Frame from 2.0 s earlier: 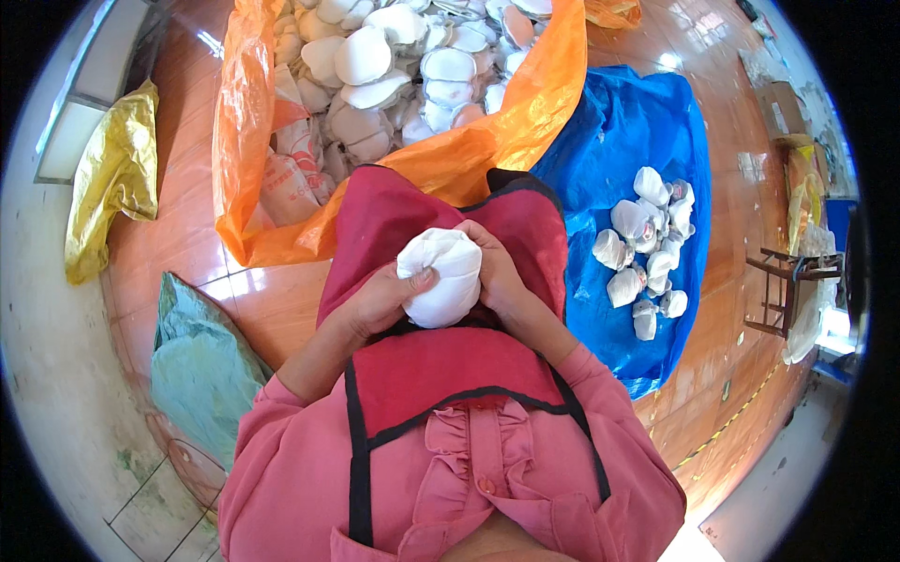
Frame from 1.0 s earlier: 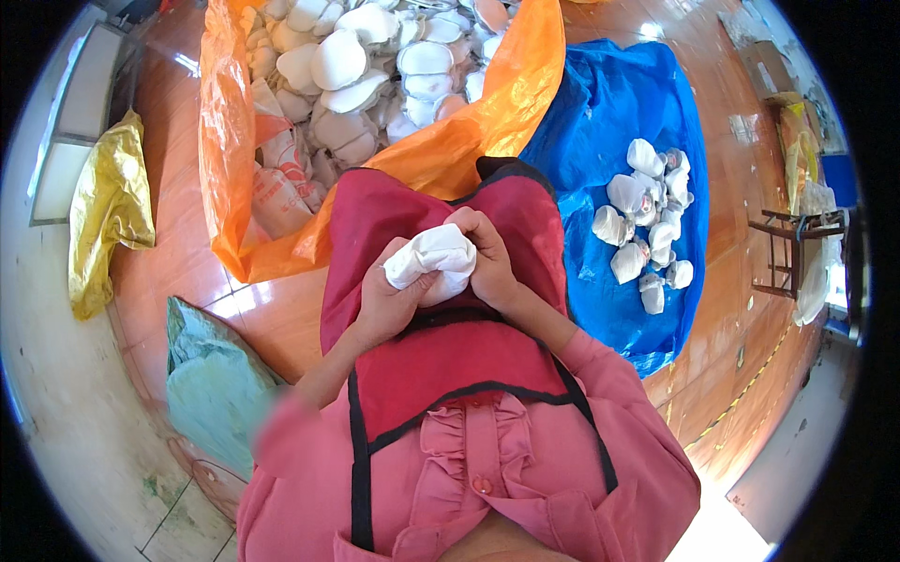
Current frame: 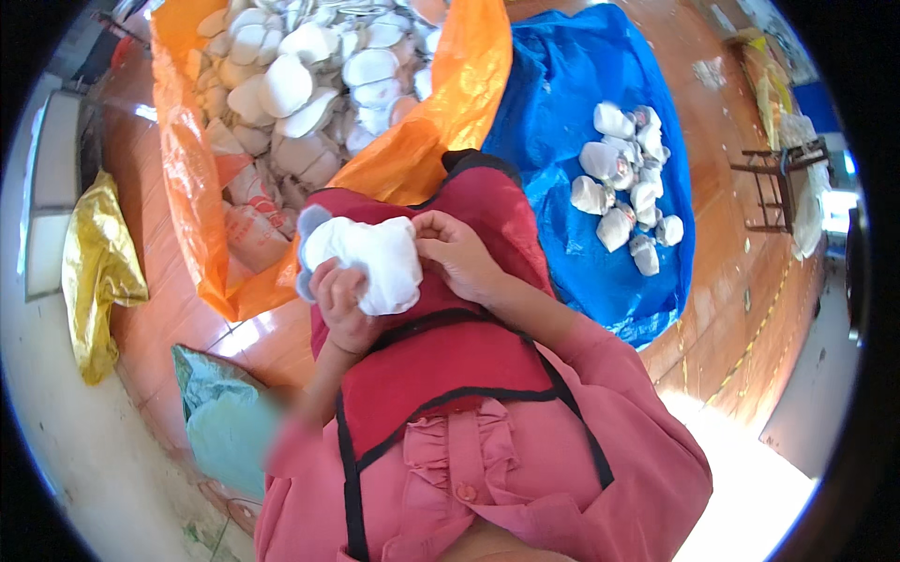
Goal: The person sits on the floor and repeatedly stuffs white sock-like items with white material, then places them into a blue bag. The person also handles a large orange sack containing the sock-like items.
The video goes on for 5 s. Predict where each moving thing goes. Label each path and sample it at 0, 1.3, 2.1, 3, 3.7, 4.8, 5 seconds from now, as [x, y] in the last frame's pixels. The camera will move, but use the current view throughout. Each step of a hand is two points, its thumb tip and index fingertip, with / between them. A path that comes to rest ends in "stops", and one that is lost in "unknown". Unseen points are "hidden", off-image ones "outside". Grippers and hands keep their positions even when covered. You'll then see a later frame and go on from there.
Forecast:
white plush doll skin with grey ears and a face: [366, 261] [357, 285] [343, 275] [370, 265] [383, 274] [368, 231] [395, 240]
left hand: [383, 281]/[363, 273] [365, 310]/[352, 302] [362, 299]/[354, 289] [351, 296]/[348, 273] [373, 290]/[362, 269] [379, 255]/[354, 227] [395, 273]/[365, 236]
right hand: [413, 242]/[408, 229] [411, 277]/[409, 283] [384, 271]/[379, 259] [403, 278]/[380, 232] [404, 282]/[390, 261] [416, 216]/[408, 219] [419, 225]/[401, 201]

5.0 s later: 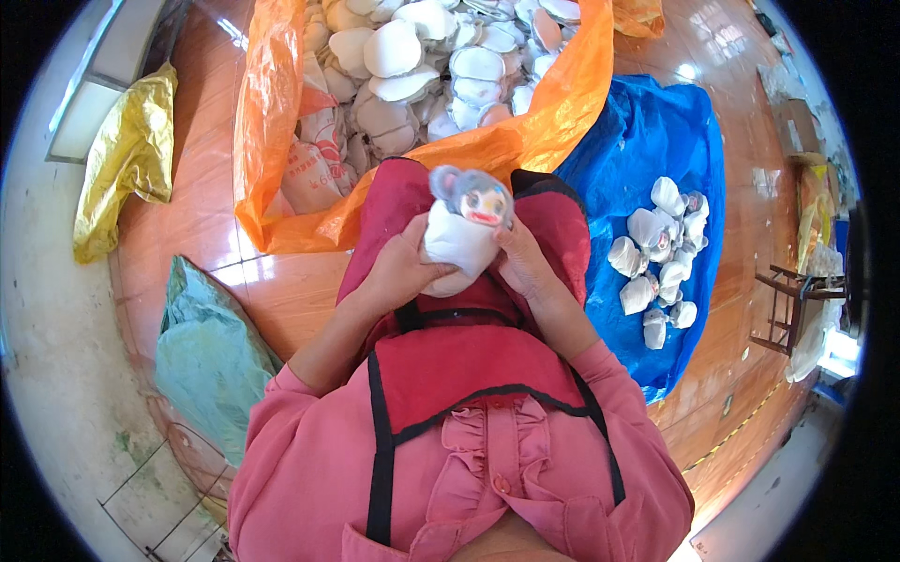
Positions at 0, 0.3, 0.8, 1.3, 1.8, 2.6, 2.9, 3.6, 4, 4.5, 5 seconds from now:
white plush doll skin with grey ears and a face: [464, 230] [467, 231] [487, 210] [487, 205] [505, 203] [462, 238] [458, 247] [555, 229] [639, 290] [659, 275] [659, 275]
white woven sack with red print: [314, 155] [314, 155] [314, 155] [314, 155] [314, 155] [314, 155] [314, 155] [314, 155] [314, 155] [311, 141] [286, 136]
left hand: [452, 261]/[434, 217] [454, 254]/[447, 244] [446, 248]/[439, 232] [440, 234]/[440, 227] [430, 238]/[426, 210] [478, 240]/[464, 205] [483, 243]/[476, 224] [458, 194]/[456, 176] [400, 191]/[403, 183] [310, 137]/[299, 132] [217, 150]/[200, 152]
right hand: [497, 225]/[480, 197] [494, 221]/[487, 194] [538, 196]/[508, 178] [535, 201]/[513, 182] [542, 198]/[532, 176] [517, 212]/[495, 199] [511, 205]/[492, 206] [607, 243]/[600, 237] [645, 301]/[646, 290] [569, 230]/[566, 218] [585, 230]/[584, 219]

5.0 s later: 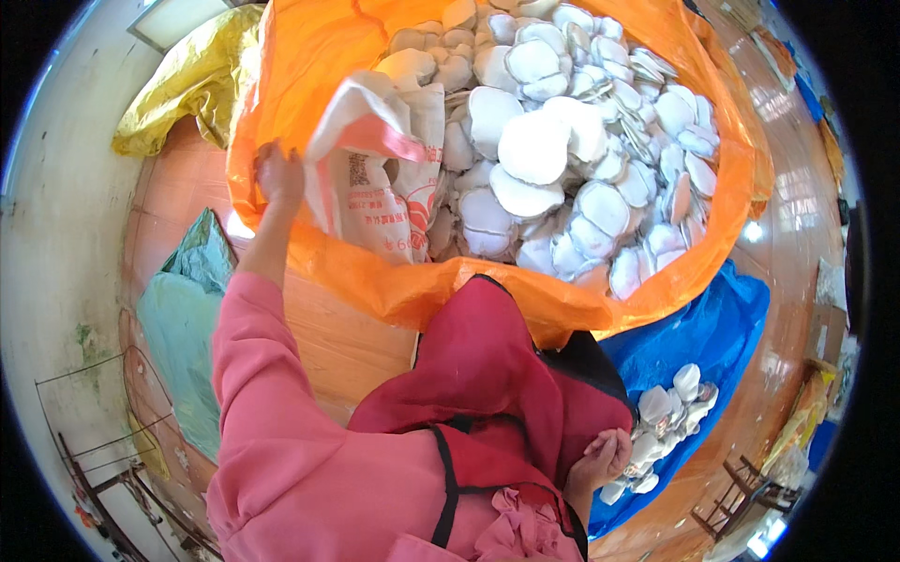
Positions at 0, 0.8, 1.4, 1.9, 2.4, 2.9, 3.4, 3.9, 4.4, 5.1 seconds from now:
inside-out white fabric doll skin: [534, 146] [534, 146] [534, 146] [543, 141] [535, 187] [528, 173] [561, 363] [540, 426] [532, 417] [537, 428]
white woven sack with red print: [377, 171] [400, 196] [411, 212] stops
left hand: [296, 150]/[277, 141] [402, 231]/[400, 216] [441, 218]/[432, 220] [554, 186]/[525, 136] [516, 210]/[513, 197] [517, 208]/[515, 201] [524, 385]/[527, 367] [490, 412]/[497, 379] [479, 405]/[495, 380] [522, 446]/[539, 416]
right hand: [612, 438]/[618, 429] [620, 425]/[621, 420] [618, 433]/[621, 428] [607, 438]/[608, 436] [601, 438]/[604, 434] [599, 422]/[603, 418] [588, 420]/[590, 408] [538, 443]/[548, 419] [536, 414]/[545, 401] [526, 414]/[574, 382]

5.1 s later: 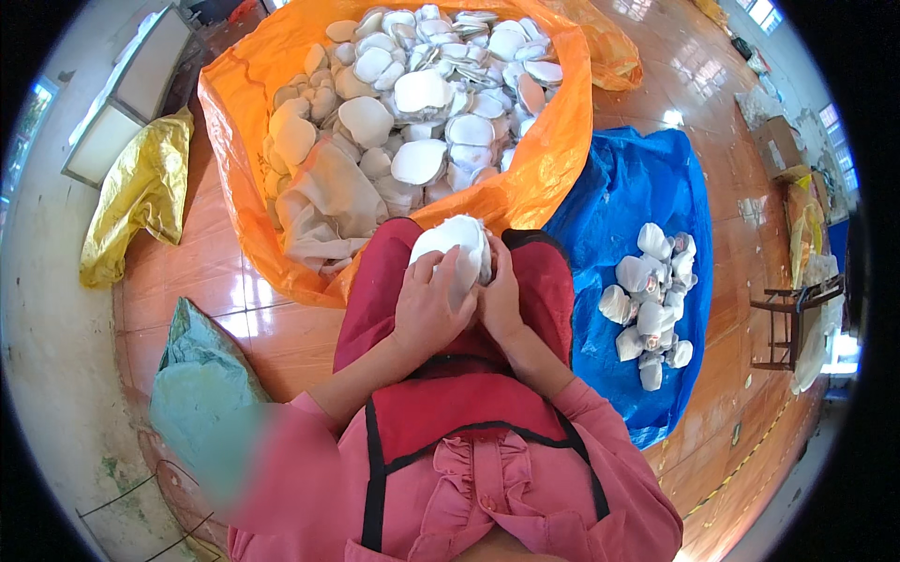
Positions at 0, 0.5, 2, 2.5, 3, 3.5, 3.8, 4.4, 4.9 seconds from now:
inside-out white fabric doll skin: [453, 256] [450, 257] [420, 259] [433, 280] [448, 290] [452, 300] [450, 304] [462, 339] [454, 343]
left hand: [468, 298]/[456, 253] [453, 290]/[461, 258] [423, 320]/[402, 257] [443, 313]/[427, 260] [456, 311]/[447, 267] [449, 290]/[453, 280] [449, 299]/[452, 285] [457, 360]/[481, 337] [446, 348]/[474, 336]
right hand: [462, 278]/[486, 234] [448, 280]/[476, 234] [447, 261]/[449, 231] [466, 272]/[459, 252] [481, 267]/[473, 264] [498, 278]/[490, 266] [491, 288]/[489, 272] [481, 331]/[454, 300] [478, 335]/[449, 299]

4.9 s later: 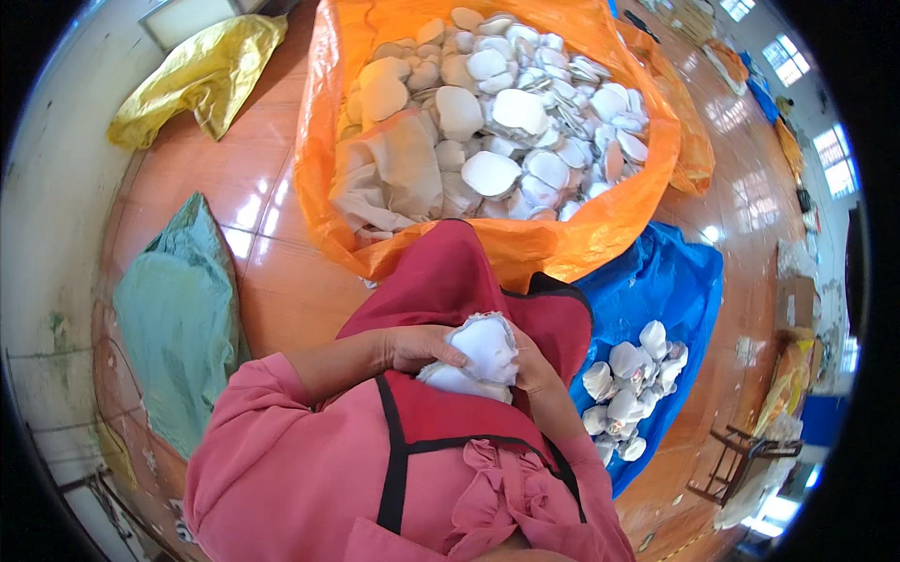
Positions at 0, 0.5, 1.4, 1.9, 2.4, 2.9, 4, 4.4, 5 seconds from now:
inside-out white fabric doll skin: [474, 360] [531, 373] [520, 359] [523, 360] [525, 369] hidden [532, 369] stops
white woven sack with red print: [387, 174] [383, 166] outside [620, 83] [537, 156] [537, 156] [509, 165] [512, 161] [507, 171]
left hand: [468, 362]/[490, 360] [420, 207]/[435, 196] unknown
right hand: [497, 361]/[479, 316] [566, 372]/[562, 341] [551, 377]/[549, 326] [552, 378]/[553, 327] [562, 367]/[555, 339] unknown

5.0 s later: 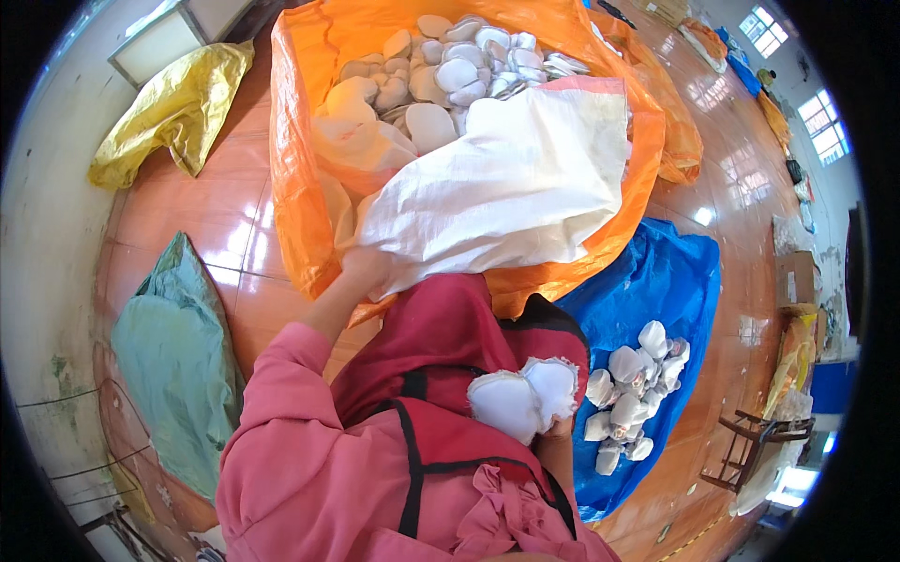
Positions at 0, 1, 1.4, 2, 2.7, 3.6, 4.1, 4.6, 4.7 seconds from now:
inside-out white fabric doll skin: [525, 398] [513, 390] [515, 390] [521, 394] [520, 391] [520, 392] [523, 395] [571, 263] [579, 226]
white woven sack with red print: [485, 185] [469, 72] [469, 29] [518, 188] [563, 170] [470, 110] [465, 113] [473, 115] [466, 112]
left hand: [386, 260]/[379, 257] outside outside [479, 251]/[493, 245] [505, 29]/[501, 23] [384, 274]/[383, 268] [445, 171]/[437, 170] [436, 124]/[437, 127] [410, 142]/[411, 142]
right hand: [556, 407]/[551, 370] [545, 401]/[538, 358] [548, 405]/[547, 355] [554, 413]/[552, 360] [551, 412]/[553, 352] [551, 411]/[549, 359] [559, 404]/[554, 365] [573, 272]/[575, 203] [573, 233]/[567, 166]

